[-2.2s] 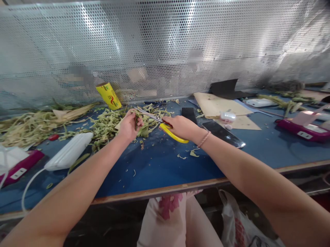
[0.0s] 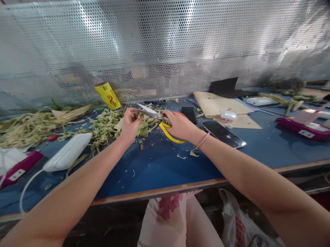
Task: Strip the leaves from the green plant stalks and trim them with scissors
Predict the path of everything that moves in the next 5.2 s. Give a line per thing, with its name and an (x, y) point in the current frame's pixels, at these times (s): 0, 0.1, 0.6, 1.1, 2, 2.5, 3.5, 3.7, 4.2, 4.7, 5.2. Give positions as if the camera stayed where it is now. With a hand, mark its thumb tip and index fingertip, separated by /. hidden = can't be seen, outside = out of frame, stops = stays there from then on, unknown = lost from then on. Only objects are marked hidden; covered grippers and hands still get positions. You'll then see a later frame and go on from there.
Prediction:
left hand: (145, 116)/(138, 114) (145, 115)/(138, 114) (145, 117)/(139, 114) (141, 112)/(138, 115) (138, 110)/(134, 115) (140, 111)/(136, 117) (143, 113)/(139, 117) stops
right hand: (160, 126)/(162, 116) (160, 126)/(162, 115) (166, 124)/(166, 117) (163, 122)/(168, 117) (161, 126)/(166, 119) (161, 127)/(165, 119) (161, 126)/(167, 121) stops

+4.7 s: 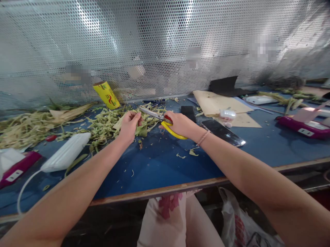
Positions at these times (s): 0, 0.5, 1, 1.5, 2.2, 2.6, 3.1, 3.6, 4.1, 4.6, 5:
scissors with red and yellow handles: (164, 119) (164, 120) (164, 120) (164, 120) (165, 120) (165, 118) (163, 119) (164, 118) (164, 119) (163, 123) (161, 130)
left hand: (142, 112)/(137, 117) (142, 112)/(138, 117) (142, 112)/(137, 117) (142, 112)/(138, 117) (139, 116)/(136, 115) (138, 115)/(135, 116) (137, 114)/(135, 116) (139, 114)/(135, 117) (139, 114)/(135, 117) (135, 111)/(132, 115) (135, 109)/(131, 116)
right hand: (160, 126)/(166, 120) (159, 126)/(166, 121) (159, 126)/(167, 124) (158, 125)/(168, 126) (160, 125)/(168, 121) (160, 124)/(165, 117) (160, 126)/(163, 118) (161, 125)/(165, 119) (159, 125)/(165, 122) (158, 130)/(164, 124) (160, 140)/(160, 130)

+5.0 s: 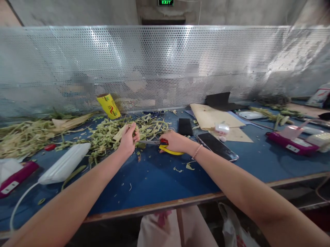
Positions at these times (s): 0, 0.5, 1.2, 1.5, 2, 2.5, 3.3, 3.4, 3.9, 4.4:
small green plant stalk: (135, 133) (140, 132) (157, 133) (157, 133) (158, 131) (159, 133) (157, 134) stops
left hand: (137, 123)/(133, 129) (141, 132)/(139, 129) (153, 144)/(154, 136) (155, 141)/(156, 137) (157, 137)/(157, 139) (159, 139)/(153, 144) (158, 138)/(157, 141) (158, 139)/(159, 141) (156, 139)/(161, 142) (157, 137)/(155, 142)
right hand: (159, 153)/(160, 142) (165, 152)/(159, 145) (155, 138)/(157, 136) (159, 134)/(160, 134) (159, 130)/(162, 132) stops

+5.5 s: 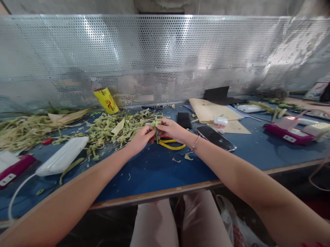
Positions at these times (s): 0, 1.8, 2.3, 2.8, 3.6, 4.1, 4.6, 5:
small green plant stalk: (156, 128) (148, 137) (148, 137) (149, 135) (151, 131) (151, 132) stops
right hand: (155, 126)/(157, 127) (150, 134)/(147, 135) (149, 135)/(147, 136) (150, 132)/(149, 134) (153, 129)/(153, 127) (154, 131)/(153, 130) (153, 129)/(153, 130) (154, 133)/(153, 132)

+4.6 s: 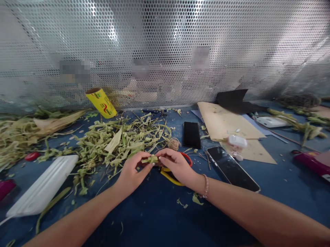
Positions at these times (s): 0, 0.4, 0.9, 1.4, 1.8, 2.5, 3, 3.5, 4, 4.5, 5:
left hand: (152, 163)/(152, 159) (148, 161)/(152, 160) (149, 164)/(153, 161) (152, 166)/(154, 162) (152, 165)/(154, 162) (150, 166)/(152, 160) (152, 164)/(152, 161) (150, 163)/(153, 163) (149, 163)/(151, 165) (149, 163)/(151, 166) (146, 161)/(148, 164)
right hand: (157, 159)/(156, 158) (157, 164)/(156, 160) (157, 164)/(158, 163) (159, 162)/(159, 164) (160, 162)/(160, 166) (153, 168)/(158, 160) (157, 164)/(159, 158) (155, 167)/(157, 159) stops

